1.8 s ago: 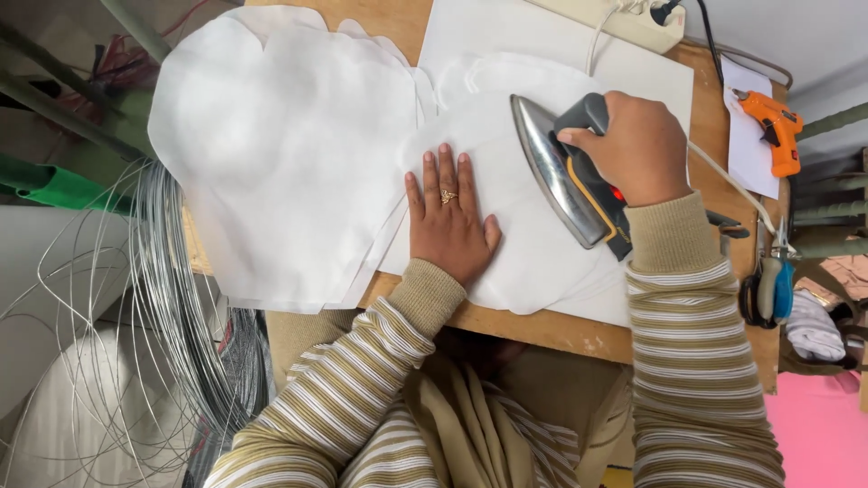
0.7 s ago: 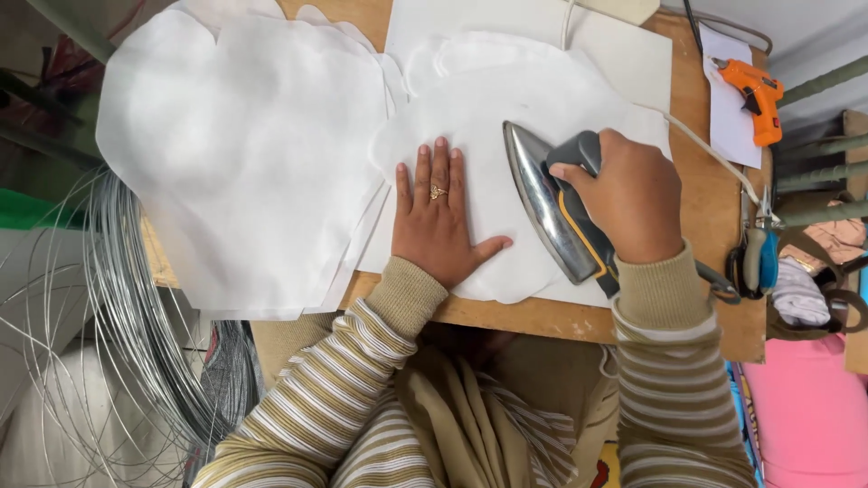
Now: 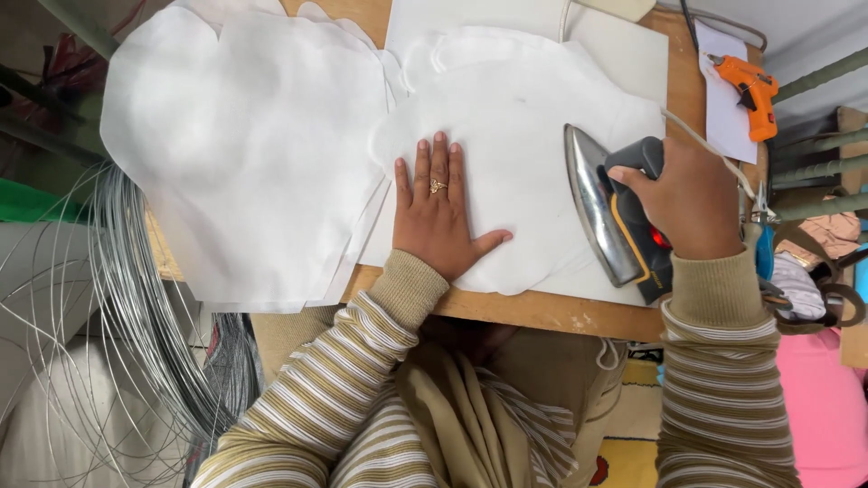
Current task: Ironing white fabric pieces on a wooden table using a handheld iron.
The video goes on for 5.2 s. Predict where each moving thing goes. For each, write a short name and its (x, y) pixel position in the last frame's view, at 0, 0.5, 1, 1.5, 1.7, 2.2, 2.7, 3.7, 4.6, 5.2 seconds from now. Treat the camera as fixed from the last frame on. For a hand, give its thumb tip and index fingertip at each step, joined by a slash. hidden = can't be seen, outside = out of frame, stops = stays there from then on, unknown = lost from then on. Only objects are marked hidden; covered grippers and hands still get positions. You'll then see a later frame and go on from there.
steel and dark grey iron: (618, 210) (519, 156) (547, 153) (615, 162) (672, 164) (678, 166) (581, 173) (609, 167) (654, 174) (735, 174)
white petal-shaped fabric piece: (509, 176) (509, 176) (509, 176) (509, 176) (511, 169) (505, 181) (493, 195) stops
left hand: (515, 233)/(455, 145) (514, 234)/(449, 146) (513, 233)/(450, 146) (509, 255)/(476, 163) (516, 301)/(526, 243) (524, 309)/(515, 307) (517, 192)/(488, 135) (515, 195)/(480, 135) (511, 189)/(476, 134) (382, 176)/(371, 168)
right hand: (615, 170)/(655, 177) (504, 119)/(547, 115) (533, 111)/(584, 116) (614, 118)/(643, 125) (680, 125)/(721, 140) (689, 130)/(732, 147) (571, 137)/(615, 138) (605, 127)/(656, 135) (657, 138)/(692, 145) (778, 173)/(772, 185)

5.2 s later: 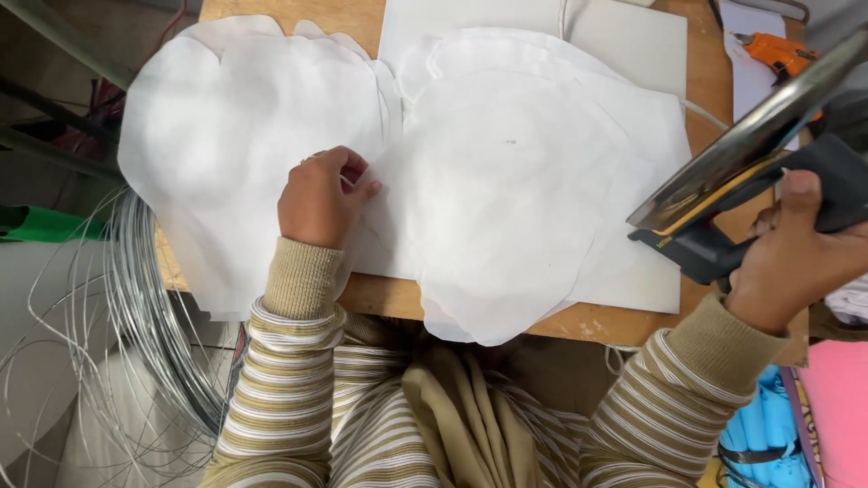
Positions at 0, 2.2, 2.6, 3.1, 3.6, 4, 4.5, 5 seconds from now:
steel and dark grey iron: (753, 169) (694, 211) (681, 212) (699, 204) (722, 193) (747, 200) (778, 270) (787, 231)
white petal-shaped fabric piece: (491, 203) (178, 129) (280, 157) (259, 166) (270, 158) stops
stack of white fabric pieces: (529, 149) (529, 149) (529, 149) (529, 149) (529, 149) (539, 184) (539, 169) (534, 171)
left hand: (374, 188)/(363, 181) outside (241, 49)/(255, 43) (359, 77)/(364, 5) (387, 153)/(360, 56) (478, 178)/(465, 97) (505, 72)/(501, 48) (491, 78)/(486, 11)
right hand: (802, 167)/(797, 180) (769, 205)/(742, 236) (759, 221)/(732, 239) (772, 203)/(753, 234) (780, 193)/(774, 214) (804, 211)/(804, 219) outside/(841, 332) (832, 254)/(843, 251)

